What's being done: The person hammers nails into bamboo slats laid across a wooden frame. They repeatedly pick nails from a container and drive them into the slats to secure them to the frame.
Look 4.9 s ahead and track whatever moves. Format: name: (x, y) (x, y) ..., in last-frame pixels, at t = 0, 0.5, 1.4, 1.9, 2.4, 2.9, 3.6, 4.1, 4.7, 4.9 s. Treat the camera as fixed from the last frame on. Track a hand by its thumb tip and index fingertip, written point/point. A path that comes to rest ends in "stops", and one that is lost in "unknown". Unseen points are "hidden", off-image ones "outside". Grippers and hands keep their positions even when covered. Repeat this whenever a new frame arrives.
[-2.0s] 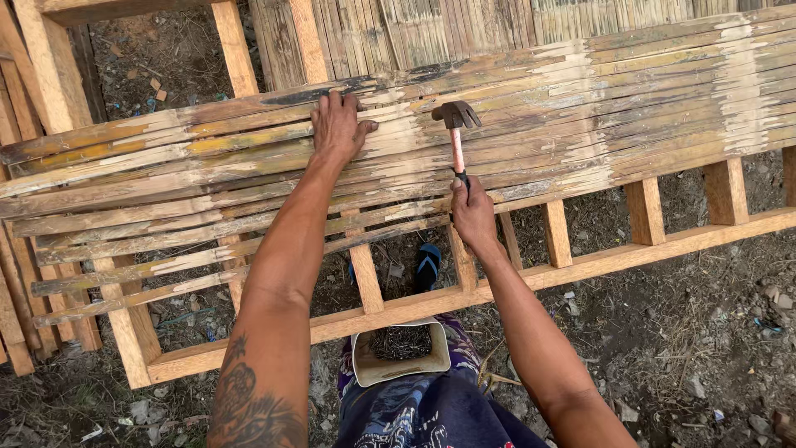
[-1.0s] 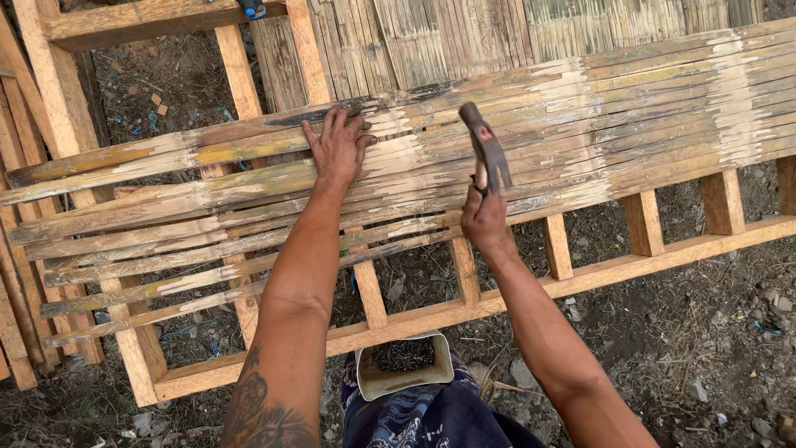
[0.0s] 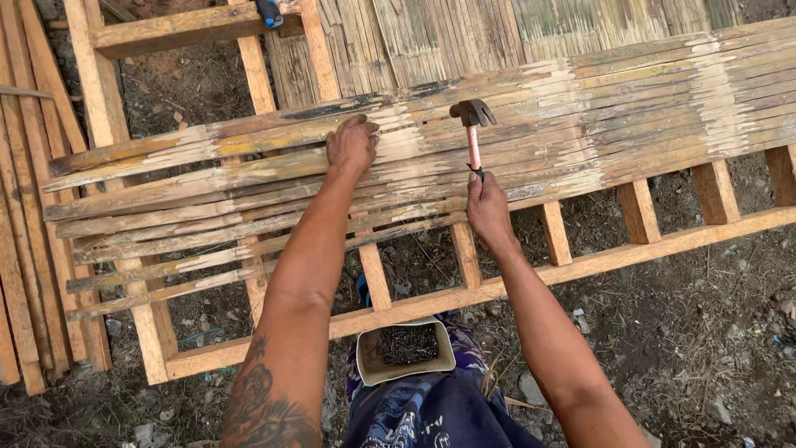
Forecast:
claw hammer with pink and black handle: (473, 141) (434, 204) (435, 226) (420, 202) (398, 126) (391, 143) (375, 112) (429, 103) (398, 187) (388, 217)
left hand: (368, 135)/(376, 122) (438, 318)/(442, 311) (440, 334)/(445, 318) (405, 231)/(402, 219) (356, 126)/(354, 118) (361, 135)/(359, 127) (343, 138)/(340, 132) (348, 141)/(342, 135) (352, 208)/(353, 198) (387, 277)/(386, 271)
right hand: (476, 167)/(476, 178) (453, 236)/(459, 240) (451, 254)/(461, 259) (435, 236)/(441, 242) (412, 169)/(413, 164) (400, 173)/(406, 174) (396, 151)/(400, 154) (422, 152)/(421, 153) (419, 221)/(421, 226) (413, 248)/(422, 250)

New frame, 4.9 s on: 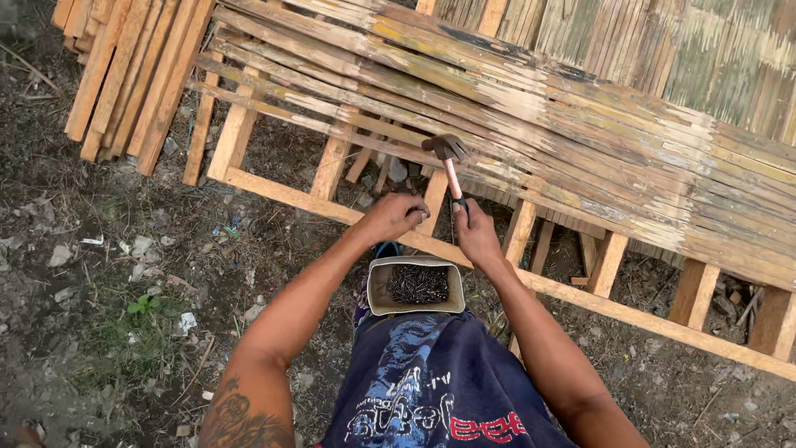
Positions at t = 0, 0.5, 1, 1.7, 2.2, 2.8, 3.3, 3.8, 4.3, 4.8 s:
claw hammer with pink and black handle: (450, 171) (431, 200) (434, 201) (425, 120) (421, 52) (421, 62) (434, 78) (415, 70) (421, 84) (400, 97)
left hand: (421, 218)/(422, 215) (423, 288)/(424, 286) (419, 282)/(422, 273) (375, 124)/(379, 104) (392, 61)/(389, 54) (396, 70)/(394, 65) (382, 74)/(390, 67) (381, 74)/(387, 71) (379, 72)/(384, 68) (364, 179)/(368, 175)
right hand: (457, 205)/(460, 214) (443, 231)/(450, 236) (445, 234)/(451, 239) (428, 157)/(431, 159) (417, 93)/(420, 101) (414, 99)/(418, 100) (414, 95)/(418, 102) (417, 96)/(420, 106) (418, 109)/(425, 121) (400, 136)/(407, 141)

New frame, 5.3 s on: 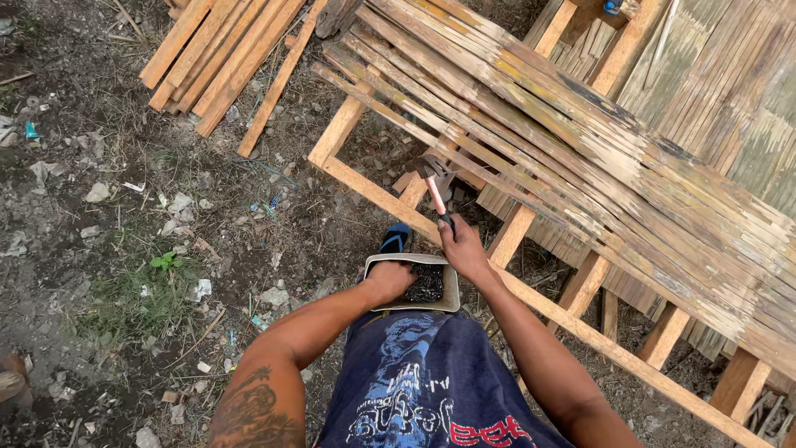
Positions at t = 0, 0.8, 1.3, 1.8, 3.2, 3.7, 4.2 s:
claw hammer with pink and black handle: (435, 193) (435, 156) (445, 96) (449, 42) (481, 79) (454, 58) (477, 122)
left hand: (406, 282)/(407, 281) (385, 265)/(385, 265) (407, 69)/(412, 58) (421, 48)/(423, 40) (402, 39)/(383, 40) (404, 39)/(386, 43) (440, 101)/(441, 99)
right hand: (440, 220)/(447, 228) (437, 193)/(440, 203) (438, 128)/(439, 140) (441, 77)/(444, 86) (444, 73)/(444, 77) (441, 81)/(446, 87) (464, 156)/(466, 165)

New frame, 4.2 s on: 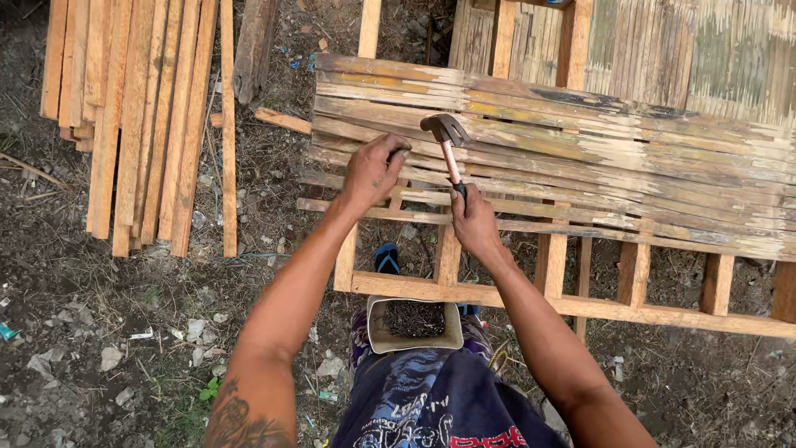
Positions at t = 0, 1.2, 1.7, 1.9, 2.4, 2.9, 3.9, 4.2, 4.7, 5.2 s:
claw hammer with pink and black handle: (448, 153) (620, 300) (644, 254) (658, 221) (653, 181) (641, 203) (628, 206) (624, 217) (690, 178) (660, 189)
left hand: (405, 153)/(403, 149) (561, 379)/(569, 370) (627, 234)/(632, 228) (628, 169)/(629, 165) (613, 160)/(616, 151) (563, 156)/(545, 132) (571, 164)/(531, 156) (578, 152)/(537, 148) stops
right hand: (452, 193)/(456, 198) (615, 332)/(613, 338) (638, 286)/(632, 291) (651, 254)/(647, 259) (641, 217)/(641, 224) (629, 234)/(621, 239) (616, 238)/(608, 242) (623, 241)/(616, 246) (669, 211)/(654, 217) (666, 218)/(667, 214)

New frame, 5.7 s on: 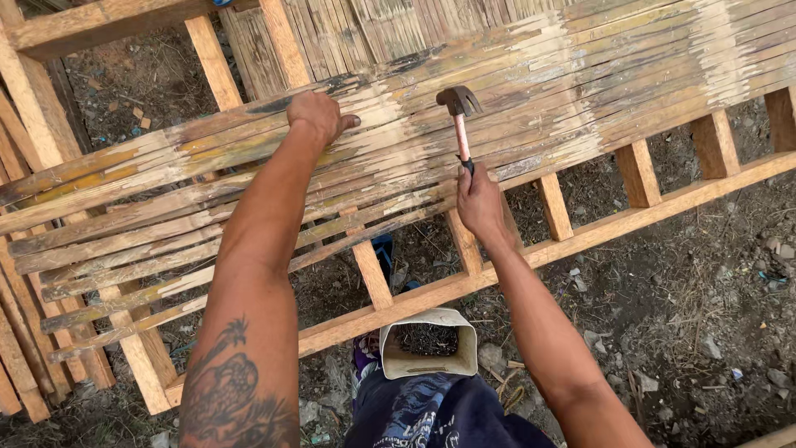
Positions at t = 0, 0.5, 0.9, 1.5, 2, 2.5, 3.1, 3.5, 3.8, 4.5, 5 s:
claw hammer with pink and black handle: (461, 131) (449, 185) (449, 223) (438, 221) (417, 180) (382, 161) (404, 144) (420, 141) (401, 123) (402, 163) (401, 240)
left hand: (359, 125)/(322, 128) (416, 194)/(400, 192) (433, 320)/(432, 312) (442, 329)/(448, 320) (350, 148)/(346, 139) (359, 147)/(353, 141) (343, 152)/(340, 141) (340, 153)/(338, 146) (341, 156)/(338, 147) (335, 157)/(337, 152) (432, 345)/(434, 338)
right hand: (462, 167)/(465, 175) (457, 222)/(460, 226) (460, 259)/(464, 257) (453, 259)/(457, 262) (429, 218)/(434, 220) (398, 193)/(406, 192) (418, 195)/(424, 197) (418, 188)/(413, 182) (412, 168)/(419, 169) (421, 197)/(425, 205) (423, 273)/(430, 273)

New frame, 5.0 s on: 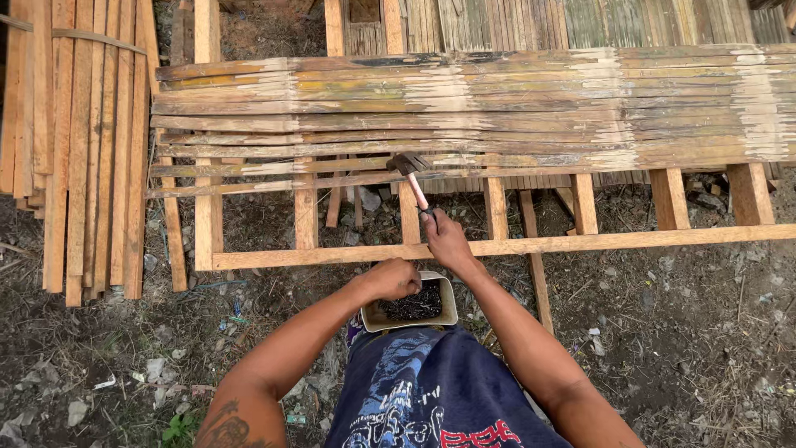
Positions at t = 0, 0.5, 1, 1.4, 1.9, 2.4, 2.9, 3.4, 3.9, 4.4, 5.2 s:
claw hammer with pink and black handle: (415, 188) (405, 202) (367, 169) (343, 112) (341, 105) (339, 119) (354, 83) (383, 141) (327, 153) (299, 206) (274, 150)
left hand: (415, 290)/(418, 287) (405, 292)/(408, 290) (329, 185)/(339, 176) (308, 95)/(306, 88) (325, 108)/(322, 103) (326, 110)/(325, 105) (315, 119)/(323, 93) (318, 123)/(321, 84) (308, 180)/(315, 173) (347, 303)/(351, 303) (248, 185)/(250, 178)
right hand: (425, 217)/(431, 224) (419, 231)/(424, 240) (378, 199)/(388, 210) (352, 153)/(357, 152) (345, 142)/(349, 145) (348, 154)/(352, 161) (350, 131)/(354, 136) (350, 148)/(359, 147) (334, 186)/(342, 188) (318, 230)/(329, 234) (288, 181)/(299, 183)

